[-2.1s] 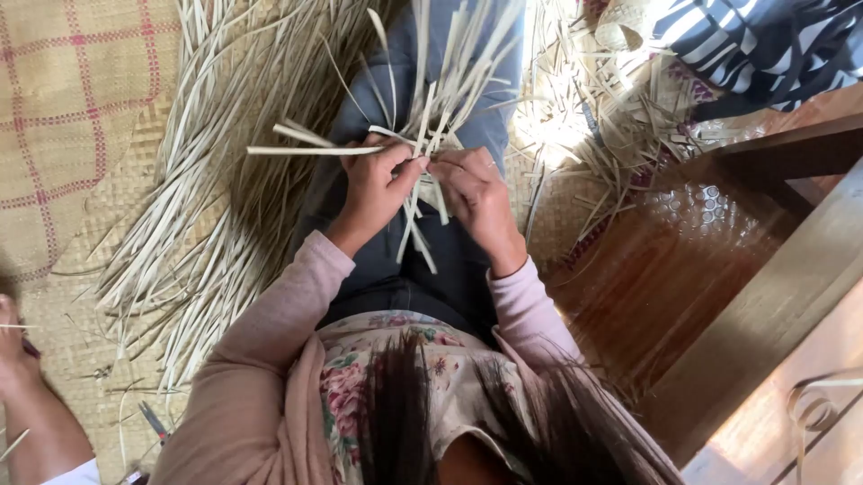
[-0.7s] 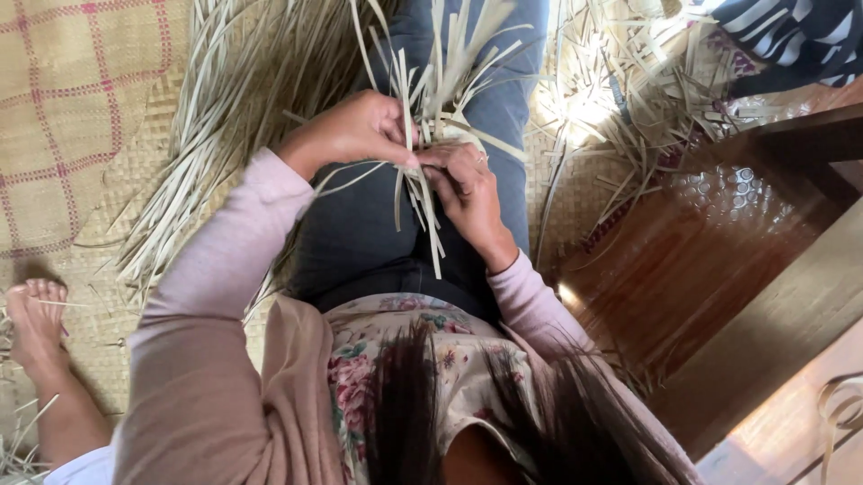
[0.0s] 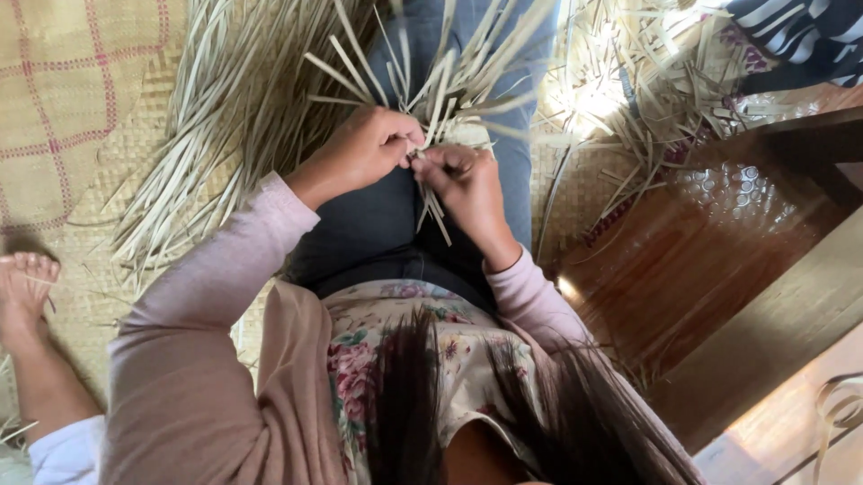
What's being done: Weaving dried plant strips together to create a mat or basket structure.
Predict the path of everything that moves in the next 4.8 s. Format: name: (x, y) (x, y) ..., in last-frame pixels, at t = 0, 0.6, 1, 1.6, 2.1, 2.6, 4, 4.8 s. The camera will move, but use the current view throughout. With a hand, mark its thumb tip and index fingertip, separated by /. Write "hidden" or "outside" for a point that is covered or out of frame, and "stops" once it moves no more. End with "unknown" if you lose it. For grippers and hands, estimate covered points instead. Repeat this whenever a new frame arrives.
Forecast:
left hand: (406, 146)/(412, 155) (399, 146)/(407, 141) (410, 158)/(406, 148) (408, 138)/(416, 142) (422, 147)/(417, 154) (419, 147)/(423, 144) (447, 166)/(428, 162) (430, 161)/(413, 147)
right hand: (415, 167)/(418, 173) (426, 152)/(419, 146) (440, 144)/(438, 144) (435, 170)/(421, 143) (433, 155)/(424, 150) (425, 169)/(423, 156) (447, 148)/(448, 158) (442, 171)/(436, 176)

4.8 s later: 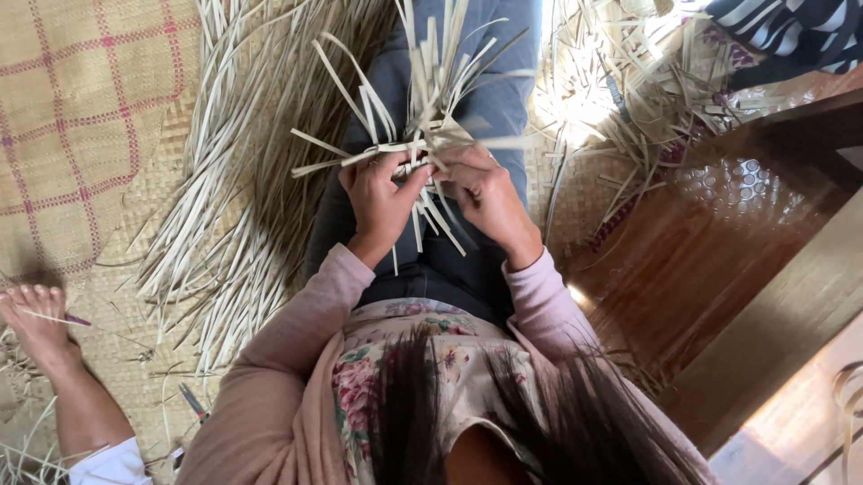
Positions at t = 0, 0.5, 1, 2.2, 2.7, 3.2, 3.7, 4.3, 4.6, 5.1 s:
partly woven straw basket with loose strip ends: (426, 145) (430, 142) (440, 138) (442, 149) (448, 144) (447, 144) (458, 150) (478, 152) (492, 138) (481, 140)
left hand: (434, 168)/(417, 156) (437, 167)/(438, 162) (430, 140)/(427, 153) (422, 162)/(416, 157) (430, 161)/(430, 165) (432, 163)/(434, 161) (434, 162)/(434, 166) (462, 156)/(465, 162) (452, 157)/(461, 161) (462, 173)/(449, 181)
right hand: (443, 176)/(437, 181) (437, 166)/(445, 165) (448, 163)/(428, 161) (453, 179)/(430, 182) (439, 181)/(435, 182) (444, 159)/(457, 162) (472, 147)/(487, 147) (479, 153)/(487, 150) (480, 172)/(471, 164) (484, 156)/(489, 171)

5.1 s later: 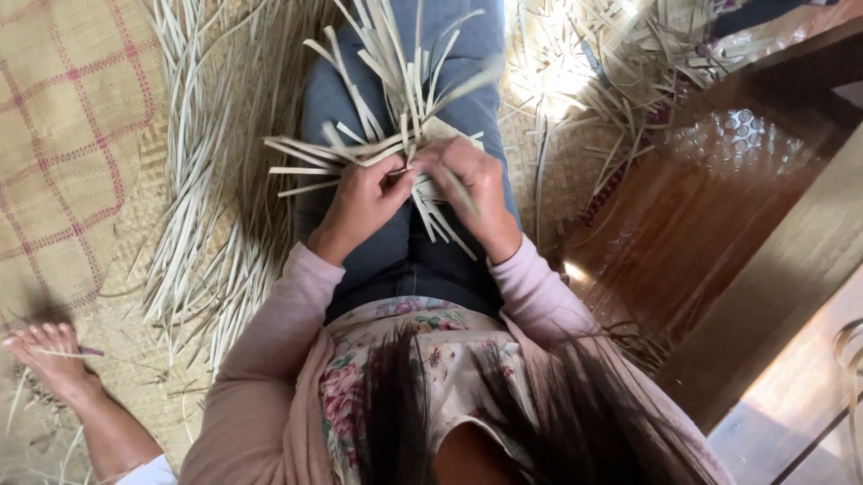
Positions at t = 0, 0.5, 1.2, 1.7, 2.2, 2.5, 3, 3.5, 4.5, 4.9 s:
partly woven straw basket with loose strip ends: (421, 140) (406, 130) (403, 134) (402, 121) (398, 122) (398, 120) (397, 122) (411, 123) (402, 110) (394, 113)
left hand: (413, 175)/(402, 184) (393, 150)/(395, 168) (411, 156)/(411, 154) (398, 157)/(403, 152) (392, 139)/(378, 145) (400, 142)/(369, 130) (396, 139)/(391, 135) (379, 135)/(383, 140) stops
right hand: (418, 160)/(429, 173) (394, 169)/(393, 165) (402, 150)/(414, 131) (405, 150)/(408, 139) (393, 167)/(394, 169) (408, 150)/(402, 161) (406, 140)/(399, 138) (457, 127)/(453, 120) (388, 147)/(392, 154) (398, 139)/(402, 145)

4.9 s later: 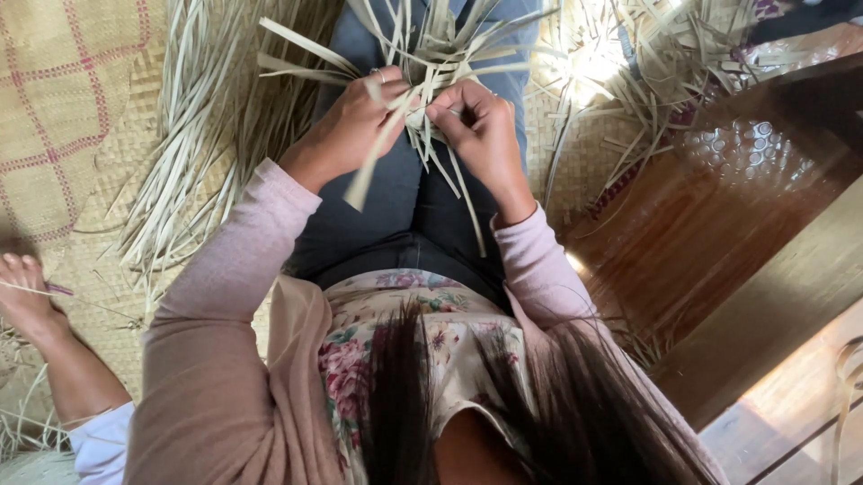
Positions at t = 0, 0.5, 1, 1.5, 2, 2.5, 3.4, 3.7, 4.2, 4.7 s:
left hand: (412, 106)/(410, 108) (415, 102)/(418, 107) (416, 116)/(416, 118) (423, 116)/(417, 114) (420, 119)/(406, 126) (423, 104)/(420, 103) (439, 110)/(438, 102) (432, 123)/(436, 100) (423, 111)/(425, 104) (429, 113)/(436, 95)
right hand: (433, 112)/(436, 118) (443, 118)/(440, 101) (446, 119)/(438, 108) (429, 136)/(420, 122) (431, 118)/(437, 85) (436, 135)/(432, 124) (450, 101)/(453, 92) (457, 105)/(461, 99) (435, 149)/(434, 142) (453, 126)/(444, 111)

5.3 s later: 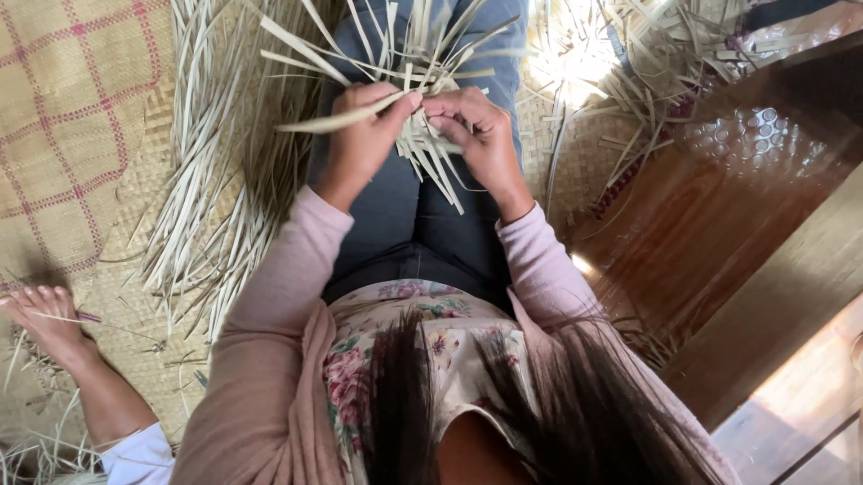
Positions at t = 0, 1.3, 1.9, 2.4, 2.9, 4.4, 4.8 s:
partly woven straw basket with loose strip ends: (426, 97) (435, 92) (434, 92) (436, 92) (436, 91) (447, 102) (450, 107)
left hand: (415, 98)/(413, 107) (407, 118)/(398, 123) (415, 122)/(410, 132) (413, 118)/(401, 140) (412, 116)/(407, 132) (430, 124)/(423, 134) (441, 130)/(446, 113)
right hand: (433, 122)/(424, 105) (426, 127)/(420, 130) (435, 113)/(441, 121) (435, 130)/(437, 121) (430, 129)/(424, 127) (440, 149)/(434, 129) (453, 131)/(452, 127)

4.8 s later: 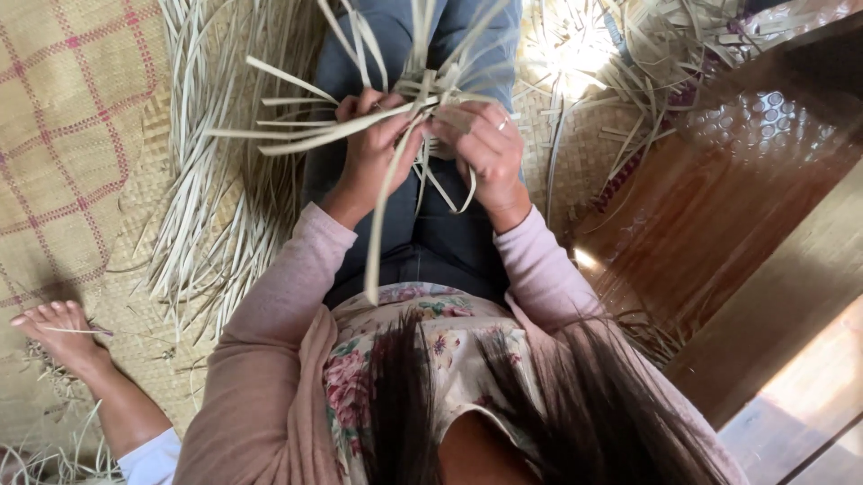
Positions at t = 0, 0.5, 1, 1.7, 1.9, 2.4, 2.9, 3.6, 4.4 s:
partly woven straw basket with loose strip ends: (430, 105) (425, 110) (422, 106) (402, 123) (403, 164) (430, 162) (400, 73) (395, 66) (400, 66)
left hand: (424, 129)/(428, 111) (420, 129)/(429, 105) (415, 127)/(421, 106) (410, 152)/(404, 152) (407, 182)/(410, 172) (406, 183)/(411, 155) (366, 87)/(372, 72) (389, 88)/(383, 94) (388, 89)/(388, 84)
right hand: (433, 130)/(432, 125) (440, 122)/(442, 103) (433, 120)/(435, 115) (408, 148)/(410, 144) (420, 177)/(408, 173) (403, 187)/(407, 171) (392, 104)/(397, 75) (392, 117)/(401, 106) (403, 84)/(411, 88)

